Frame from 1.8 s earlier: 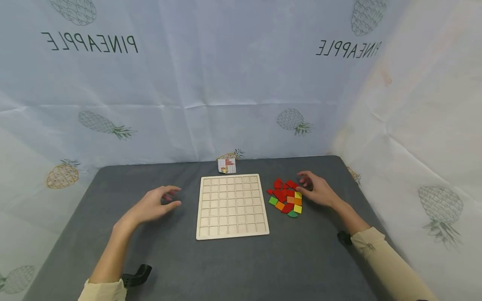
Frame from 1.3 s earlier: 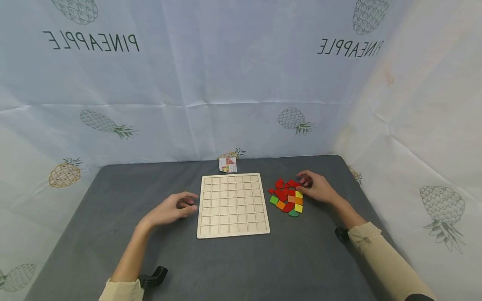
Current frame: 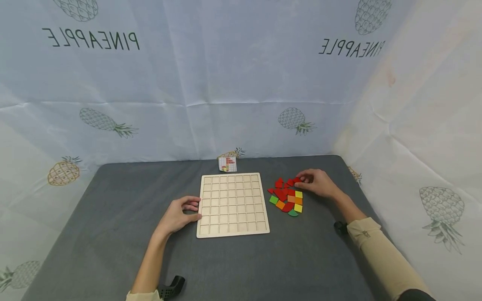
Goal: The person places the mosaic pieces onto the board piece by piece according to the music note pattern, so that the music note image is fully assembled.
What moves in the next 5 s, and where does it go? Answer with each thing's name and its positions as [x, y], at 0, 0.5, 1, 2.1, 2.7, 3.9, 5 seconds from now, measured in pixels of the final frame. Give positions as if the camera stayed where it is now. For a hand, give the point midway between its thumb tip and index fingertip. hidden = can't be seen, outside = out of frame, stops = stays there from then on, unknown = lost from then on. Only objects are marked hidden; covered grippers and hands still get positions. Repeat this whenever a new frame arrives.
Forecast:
red square tile: [297, 180] [276, 176] [251, 177] [231, 178] stops
red triangle tile: [285, 186] [285, 186] [285, 186] [285, 186] hidden [282, 175] [265, 173]
right hand: [298, 183] [275, 179] [249, 180] [229, 180] [245, 173] [280, 179] [263, 177]

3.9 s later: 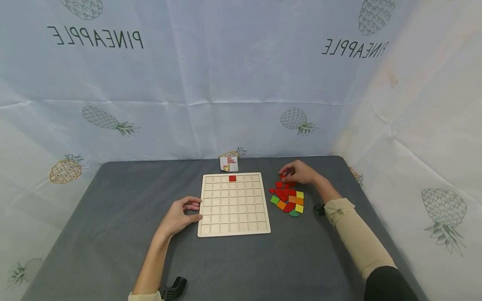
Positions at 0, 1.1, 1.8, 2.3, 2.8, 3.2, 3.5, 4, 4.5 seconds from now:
red triangle tile: [283, 176] [266, 173] [244, 177] [239, 178] stops
right hand: [282, 179] [264, 177] [241, 181] [239, 179] [244, 175] [256, 173] [269, 178] [280, 186] [279, 186]

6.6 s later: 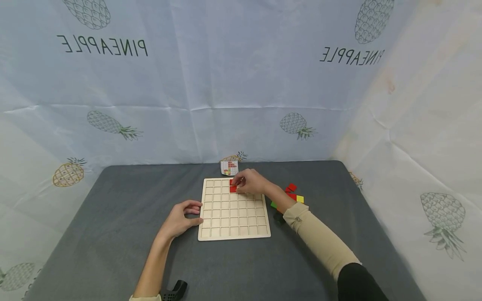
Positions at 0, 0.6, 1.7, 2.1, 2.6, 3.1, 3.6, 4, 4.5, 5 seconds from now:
red square tile: [279, 197] [279, 197] [280, 194] [281, 191] [279, 188] [258, 183] [242, 188] stops
right hand: [233, 190] [250, 181] [278, 196] [279, 192] [278, 190] [258, 186] [241, 191] [240, 192] [241, 193] [252, 186]

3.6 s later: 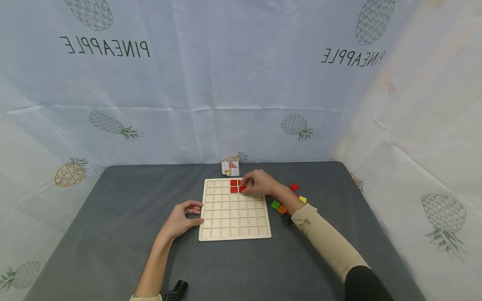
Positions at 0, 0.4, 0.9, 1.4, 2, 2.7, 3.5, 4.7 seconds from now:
red triangle tile: [273, 196] [273, 196] [273, 196] [273, 196] [273, 196] [272, 195] [266, 189] [248, 189]
right hand: [241, 191] [240, 192] [241, 193] [253, 187] [271, 195] [272, 199] [264, 194] [247, 190]

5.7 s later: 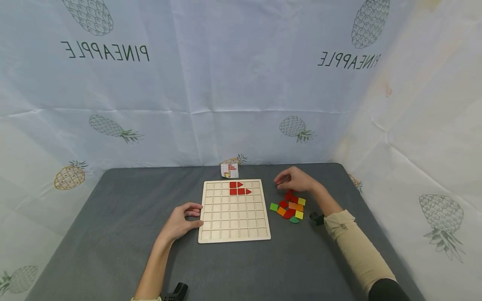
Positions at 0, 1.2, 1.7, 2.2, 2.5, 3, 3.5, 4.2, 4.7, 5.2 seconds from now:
red square tile: hidden [293, 187] [290, 185] [260, 187] [242, 195] [233, 199] stops
right hand: [277, 186] [296, 190] [291, 188] [261, 191] [242, 199] [234, 203] [239, 199] [270, 197] [284, 207] [282, 206]

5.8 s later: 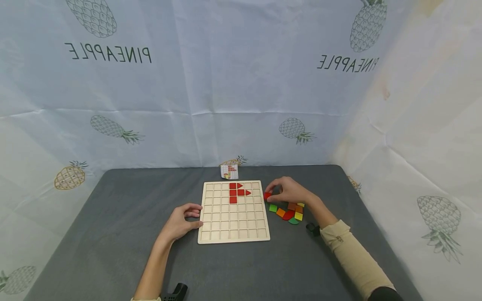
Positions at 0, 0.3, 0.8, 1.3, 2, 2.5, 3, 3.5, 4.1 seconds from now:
red square tile: [267, 196] [250, 198] [241, 199] stops
red square tile: [294, 201] [294, 201] [294, 201] [294, 201] [294, 201] [294, 201] [293, 200] [294, 198] [265, 195]
right hand: [267, 200] [249, 202] [240, 204] [254, 197] [284, 191] [290, 197] [293, 201] [293, 199] [264, 199]

